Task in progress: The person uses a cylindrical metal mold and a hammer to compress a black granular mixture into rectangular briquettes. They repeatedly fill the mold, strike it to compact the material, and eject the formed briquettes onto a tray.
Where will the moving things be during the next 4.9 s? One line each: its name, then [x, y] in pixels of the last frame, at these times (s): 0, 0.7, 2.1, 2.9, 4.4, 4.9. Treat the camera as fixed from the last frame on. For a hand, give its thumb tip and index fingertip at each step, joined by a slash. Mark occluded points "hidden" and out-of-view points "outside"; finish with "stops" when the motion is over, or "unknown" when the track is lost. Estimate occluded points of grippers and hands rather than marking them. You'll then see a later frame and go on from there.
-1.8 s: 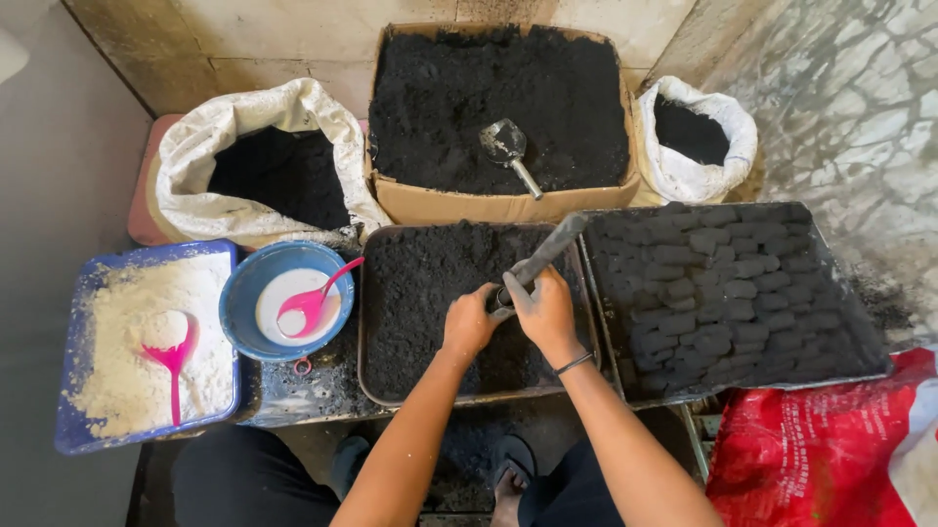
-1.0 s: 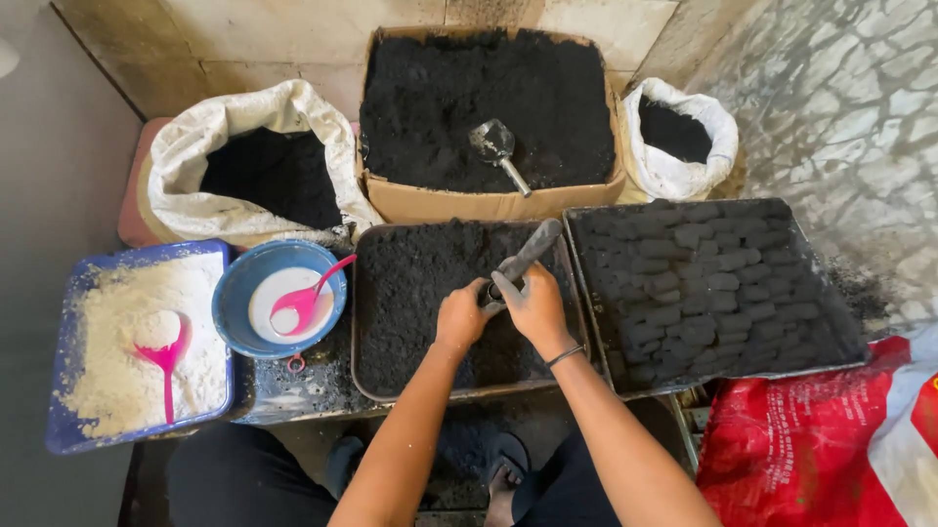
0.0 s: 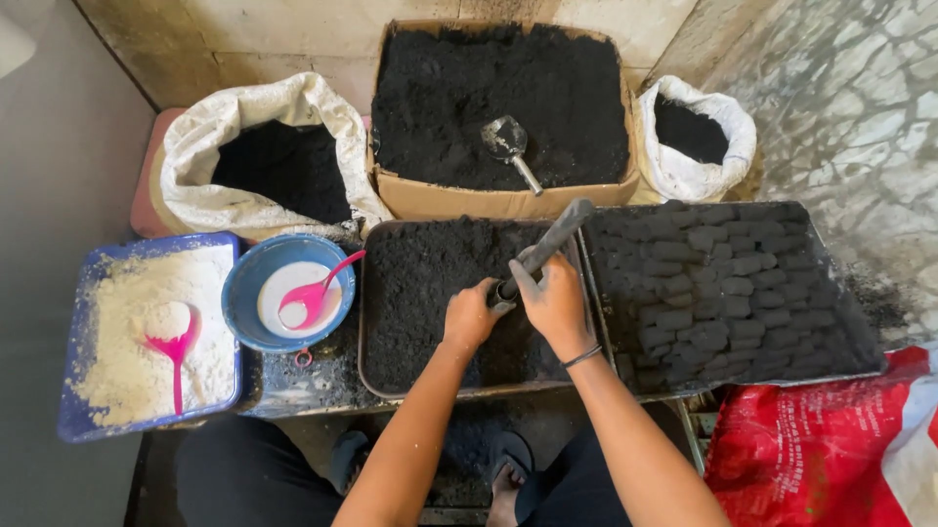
dark metal tamping rod: [542, 250] [543, 262] [543, 258] [551, 259] [531, 269] [544, 267]

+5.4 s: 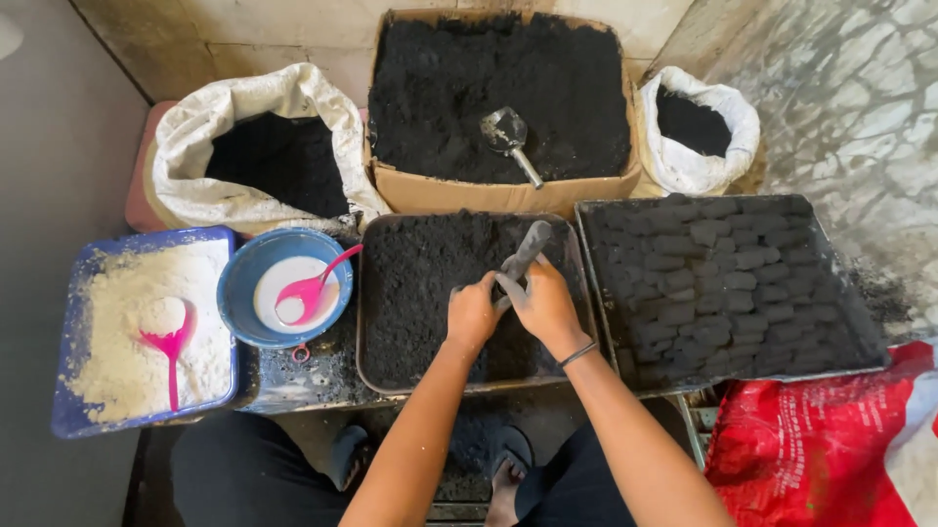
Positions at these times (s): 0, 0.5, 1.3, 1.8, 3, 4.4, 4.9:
dark metal tamping rod: [520, 261] [519, 259] [518, 245] [537, 243] [540, 245] [534, 255] [538, 249]

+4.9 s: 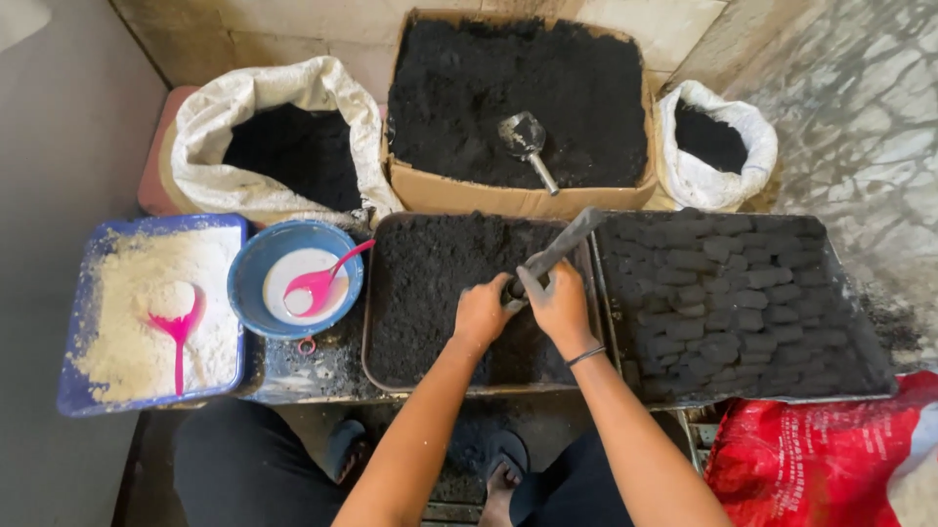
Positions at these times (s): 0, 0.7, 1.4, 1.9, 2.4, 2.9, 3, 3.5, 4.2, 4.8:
dark metal tamping rod: [553, 253] [540, 246] [557, 249] [562, 257] [569, 258] [572, 260] [572, 261] [563, 261] stops
right hand: [519, 271]/[527, 272] [512, 267]/[523, 269] [530, 264]/[538, 262] [540, 265]/[544, 270] [542, 265]/[546, 269] [543, 267]/[551, 266] [540, 267]/[547, 274] [534, 270]/[537, 277] stops

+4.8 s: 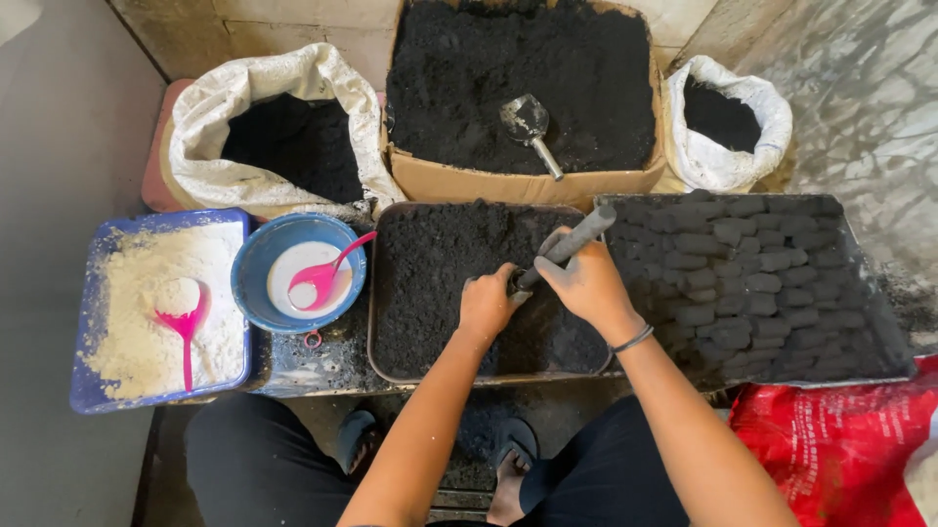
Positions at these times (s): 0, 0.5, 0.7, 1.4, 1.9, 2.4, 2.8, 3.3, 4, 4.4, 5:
dark metal tamping rod: [566, 246] [655, 248] [593, 284] [563, 309] [565, 305] [565, 305] [565, 305] [565, 305] [565, 305] [562, 313] [612, 376]
cylindrical metal mold: [517, 284] [517, 284] [518, 283] [519, 291] [513, 298] [514, 295] [499, 276] [487, 277] [484, 280] [480, 283] [494, 271]
left hand: [524, 297]/[514, 275] [523, 297]/[513, 276] [524, 298]/[515, 277] [519, 305]/[515, 278] [517, 307]/[515, 278] [516, 304]/[512, 272] [498, 274]/[460, 263] [476, 261]/[495, 275] [472, 259]/[490, 275] [475, 264]/[484, 281] [487, 242]/[499, 256]
right hand: [537, 254]/[544, 260] [605, 245]/[610, 239] [569, 274]/[571, 264] [567, 324]/[555, 309] [523, 309]/[528, 280] [516, 287]/[515, 278] [518, 293]/[517, 278] [499, 308]/[511, 286] [525, 289]/[530, 282] [552, 325]/[571, 317] [596, 375]/[586, 373]

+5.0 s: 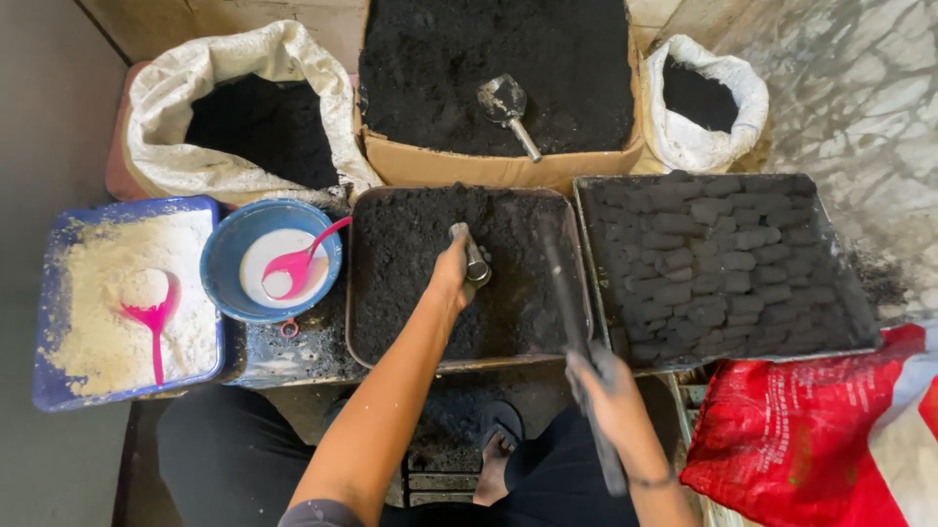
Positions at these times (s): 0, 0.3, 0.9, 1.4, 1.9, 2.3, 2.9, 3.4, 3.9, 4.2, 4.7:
dark metal tamping rod: [582, 356] [553, 389] [551, 376] [542, 376] [542, 370] [534, 380] [534, 393] [534, 390] [540, 305] [552, 322] [552, 322]
cylindrical metal mold: [471, 255] [484, 246] [504, 242] [517, 244] [518, 249] [515, 259] [522, 284] [507, 290] [460, 270] stops
black charcoal briquette: hidden hidden hidden hidden hidden hidden [520, 244] [562, 244] [562, 244] [562, 244] [554, 246]
left hand: [462, 226]/[476, 240] [484, 225]/[489, 231] [509, 225]/[511, 235] [524, 232]/[526, 241] [528, 238]/[528, 238] [526, 251]/[526, 251] [541, 277]/[522, 277] [530, 270]/[500, 284] [474, 262]/[437, 264] [469, 266]/[415, 270] [446, 267]/[409, 270]
right hand: [570, 355]/[562, 354] [550, 419]/[550, 429] [539, 402]/[550, 428] [527, 356]/[510, 351] [525, 348]/[507, 352] [518, 343]/[502, 346] [518, 329]/[510, 339] [499, 332]/[498, 342] [496, 296]/[504, 278] [543, 257]/[558, 250] [549, 257]/[567, 252]

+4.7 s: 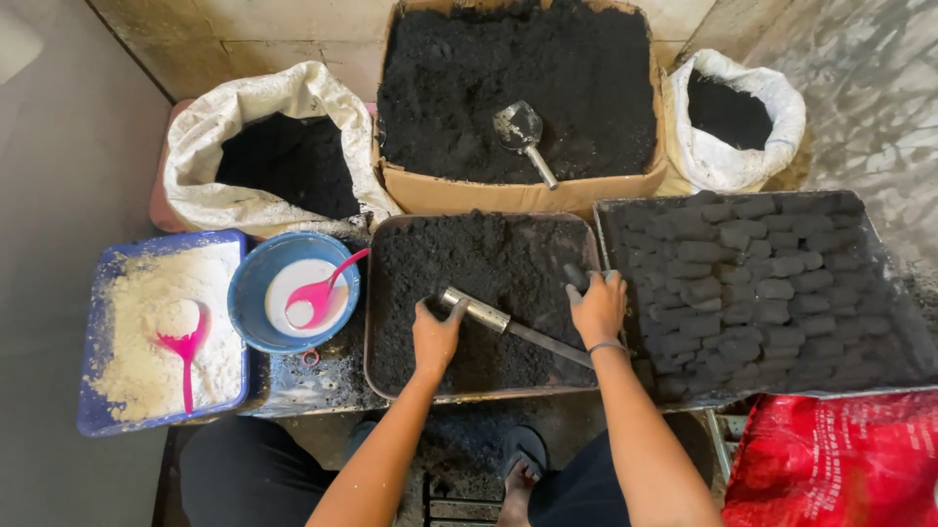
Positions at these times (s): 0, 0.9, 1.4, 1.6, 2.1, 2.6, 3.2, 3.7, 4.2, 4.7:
cylindrical metal mold: [476, 309] [486, 328] stops
black charcoal briquette: [576, 277] [484, 296] [486, 290] [485, 293] [492, 295] [497, 296] [489, 293] [491, 283] [495, 286] [488, 282]
left hand: [465, 300]/[428, 302] [482, 295]/[473, 278] [482, 297]/[466, 268] [476, 290]/[464, 274] [492, 304]/[479, 274] [485, 285]/[476, 278] [480, 275]/[480, 277] [465, 264]/[491, 285] [490, 275]/[474, 274] [473, 258]/[475, 275]
right hand: [571, 288]/[590, 282] [480, 319]/[500, 273] [486, 303]/[495, 277] [483, 311]/[499, 280] [491, 302]/[501, 282] [489, 305]/[505, 277] [493, 306]/[513, 273] [483, 299]/[495, 273] [487, 300]/[490, 274] [476, 294]/[489, 269]

